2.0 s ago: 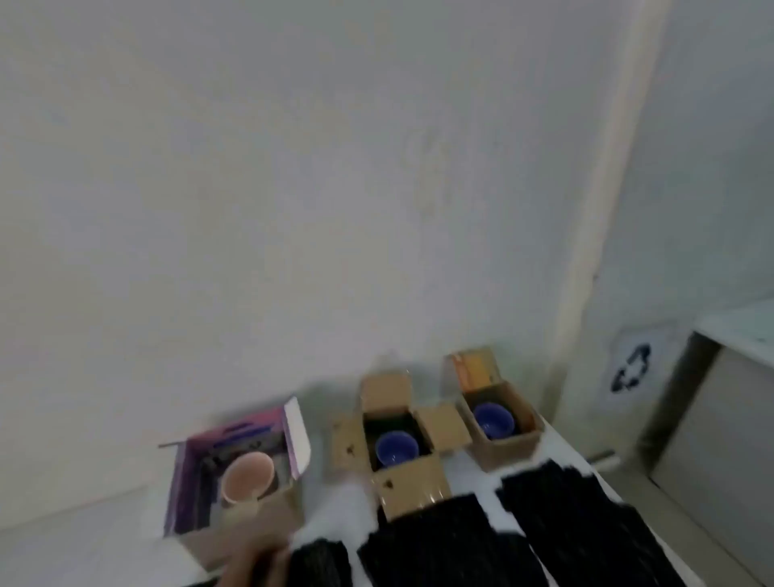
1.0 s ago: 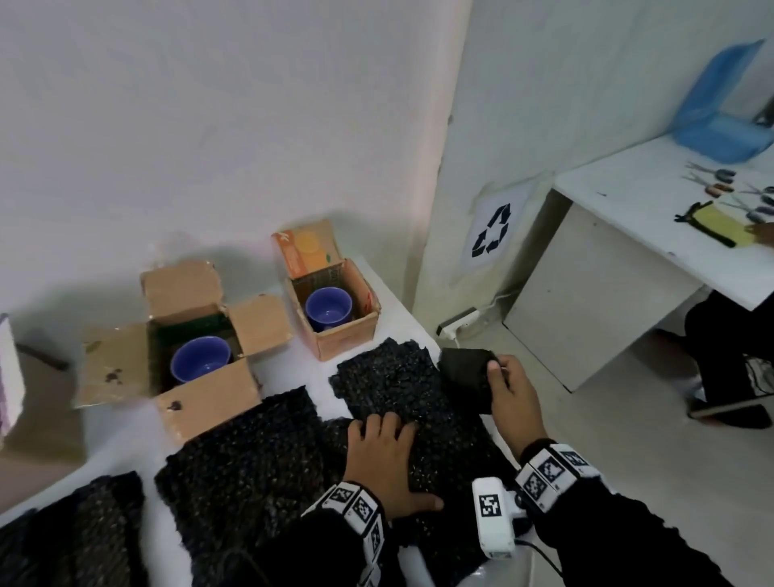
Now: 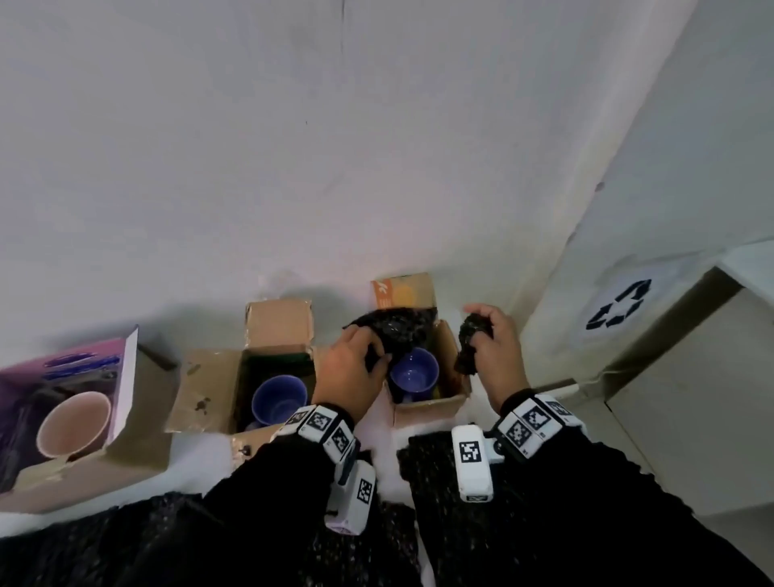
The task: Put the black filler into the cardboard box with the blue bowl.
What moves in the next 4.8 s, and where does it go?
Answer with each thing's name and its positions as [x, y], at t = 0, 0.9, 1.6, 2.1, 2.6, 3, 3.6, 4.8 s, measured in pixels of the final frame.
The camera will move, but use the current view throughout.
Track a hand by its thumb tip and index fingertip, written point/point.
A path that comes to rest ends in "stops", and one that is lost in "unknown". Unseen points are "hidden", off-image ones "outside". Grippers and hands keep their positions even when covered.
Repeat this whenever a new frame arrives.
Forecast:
black bubble wrap sheet: [405, 327] [410, 340] [409, 349] [410, 342] stops
black bubble wrap sheet: [453, 484] [453, 484] [453, 484] [453, 484] [453, 484] [453, 484] [484, 516] [440, 412]
left hand: [388, 360]/[379, 350] [392, 360]/[387, 351] [394, 358]/[389, 358] [400, 364]/[387, 365] [401, 369]/[391, 370] [449, 454]/[452, 452] [485, 566]/[483, 485] [404, 426]/[416, 412]
right hand: [475, 338]/[467, 309] [439, 363]/[428, 347] [434, 360]/[417, 341] [432, 357]/[438, 353] [421, 354]/[433, 350] [482, 447]/[499, 448] [520, 553]/[518, 547] [468, 414]/[452, 398]

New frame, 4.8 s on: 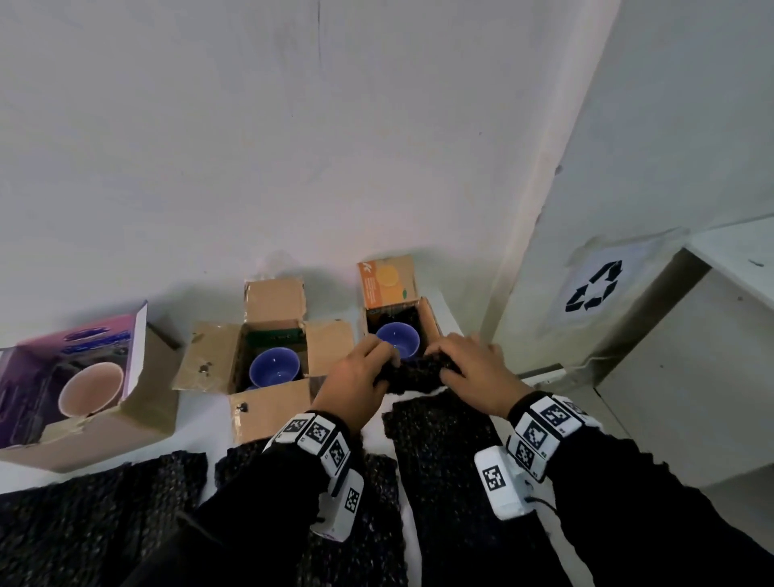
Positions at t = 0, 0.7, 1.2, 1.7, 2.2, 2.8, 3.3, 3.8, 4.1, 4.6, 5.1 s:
black bubble wrap sheet: [417, 373] [427, 329] [427, 345] [425, 350] [425, 346] [419, 331] stops
black bubble wrap sheet: [445, 448] [445, 448] [445, 448] [445, 448] [445, 448] [449, 466] [460, 453] [435, 437] [413, 421] [405, 357] [407, 363]
left hand: [383, 381]/[393, 368] [432, 375]/[419, 371] [420, 372]/[408, 382] [414, 379]/[406, 377] [405, 392]/[406, 381] [427, 489]/[431, 466] [435, 508]/[456, 437] [397, 458]/[401, 444] [386, 435]/[390, 417] [380, 366]/[387, 349] [392, 374]/[401, 348]
right hand: [440, 370]/[427, 358] [428, 330]/[428, 336] [433, 335]/[429, 330] [418, 333]/[409, 319] [430, 338]/[415, 327] [460, 503]/[487, 469] [485, 470]/[475, 460] [444, 474]/[437, 443] [411, 441]/[418, 427] [418, 365]/[422, 360] [421, 362]/[415, 361]

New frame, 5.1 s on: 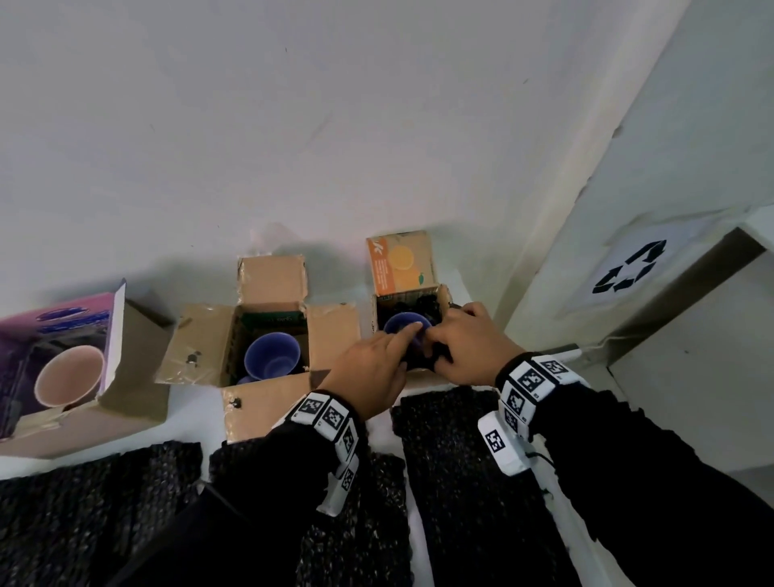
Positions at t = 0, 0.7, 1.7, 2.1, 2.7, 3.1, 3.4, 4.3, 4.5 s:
black bubble wrap sheet: [447, 438] [447, 438] [447, 438] [447, 438] [456, 438] [458, 437] [461, 444] [430, 380] [418, 346]
left hand: [403, 370]/[414, 340] [415, 356]/[410, 355] [390, 384]/[390, 377] [372, 391]/[394, 374] [415, 439]/[418, 422] [419, 499]/[431, 457] [428, 484]/[463, 436] [392, 409]/[391, 395] [412, 376]/[394, 361]
right hand: [437, 357]/[430, 355] [443, 358]/[435, 355] [417, 373]/[429, 368] [431, 375]/[441, 368] [469, 472]/[494, 450] [492, 490]/[491, 481] [478, 511]/[483, 467] [477, 388]/[461, 375] [441, 328]/[432, 326]

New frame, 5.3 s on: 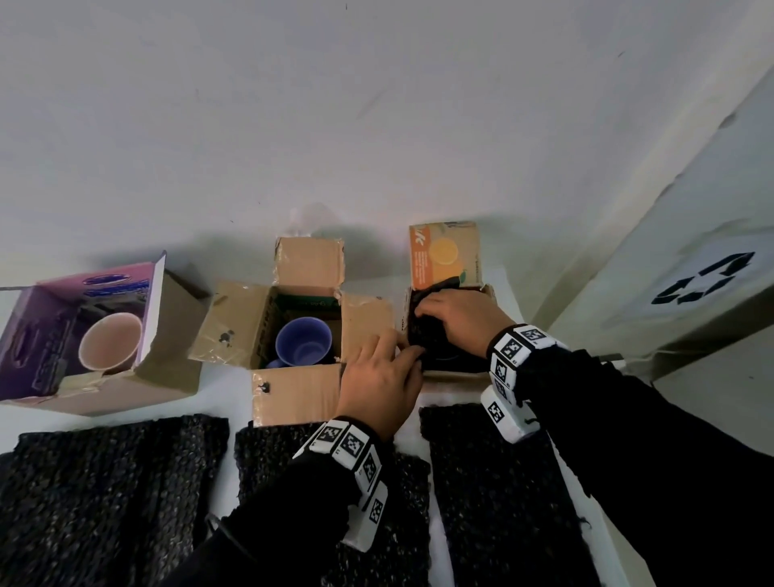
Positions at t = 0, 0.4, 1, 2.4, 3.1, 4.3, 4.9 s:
black bubble wrap sheet: [426, 333] [425, 335] [428, 338] [418, 352] [424, 361] [424, 360] [421, 340]
left hand: [417, 364]/[417, 351] [415, 360]/[407, 360] [418, 369]/[415, 353] [412, 383]/[413, 357] [417, 358]/[422, 346] [422, 388]/[417, 364] [416, 382]/[415, 366]
right hand: [441, 318]/[416, 312] [439, 324]/[419, 313] [436, 332]/[413, 312] [416, 328]/[421, 325] [425, 344]/[439, 359] [446, 366]/[423, 366] [462, 362]/[453, 365]

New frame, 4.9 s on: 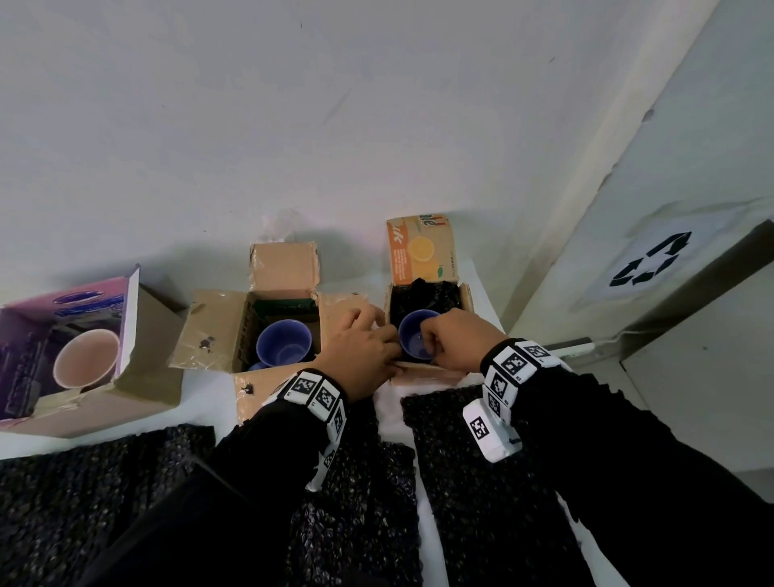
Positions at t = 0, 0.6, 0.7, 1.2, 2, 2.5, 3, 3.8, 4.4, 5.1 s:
black bubble wrap sheet: [398, 333] [404, 316] [408, 316] hidden hidden hidden hidden hidden hidden hidden
black bubble wrap sheet: [486, 484] [486, 484] [486, 484] [486, 484] [486, 484] [486, 484] [481, 495] [459, 462] [436, 292] [432, 310]
left hand: [396, 372]/[394, 358] [407, 325]/[406, 299] [405, 327]/[407, 294] [410, 341]/[407, 309] [423, 353]/[416, 301] [424, 356]/[413, 316] [420, 380]/[417, 363] [388, 357]/[408, 349] [392, 326]/[401, 298] [425, 366]/[406, 370]
right hand: [437, 350]/[429, 353] [433, 319]/[426, 303] [432, 319]/[425, 306] [432, 314]/[435, 317] [454, 314]/[450, 313] [466, 333]/[454, 324] [479, 429]/[488, 381] [477, 359]/[462, 344] [475, 318]/[457, 290] [445, 353]/[462, 366]

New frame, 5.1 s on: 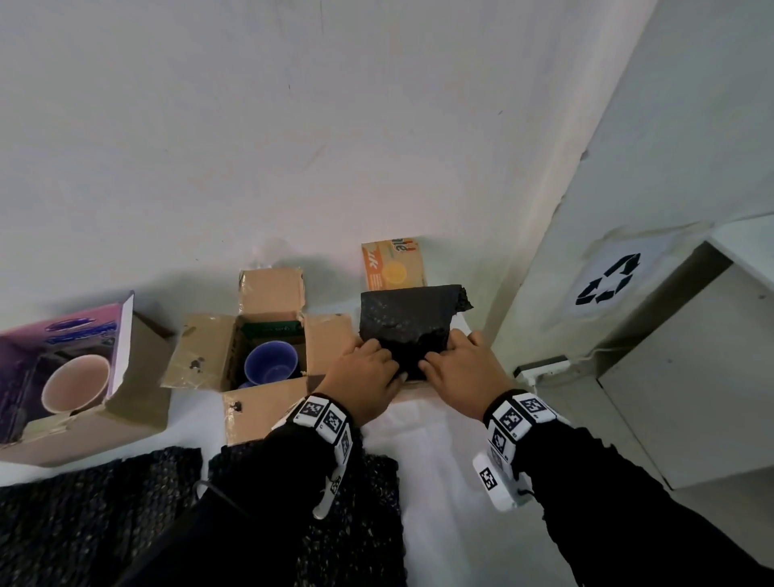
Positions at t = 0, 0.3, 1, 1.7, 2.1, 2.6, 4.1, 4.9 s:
black bubble wrap sheet: [409, 324] [406, 324] [410, 333] [422, 364] [411, 362] [411, 357] [408, 371] [412, 379]
small cardboard box with orange-printed flap: [410, 357] [410, 357] [410, 357] [424, 395] [419, 392] [422, 394] [416, 384] [414, 387]
left hand: [405, 377]/[387, 383] [383, 372]/[389, 363] [378, 394]/[391, 391] [393, 382]/[377, 366] [381, 339]/[368, 331] [380, 366]/[395, 311] [395, 376]/[381, 362] [385, 379]/[392, 343]
right hand: [423, 365]/[439, 377] [429, 376]/[428, 372] [445, 384]/[437, 389] [452, 341]/[464, 334] [415, 314]/[435, 323] [416, 340]/[435, 310] [422, 357]/[414, 348] [428, 359]/[422, 355]

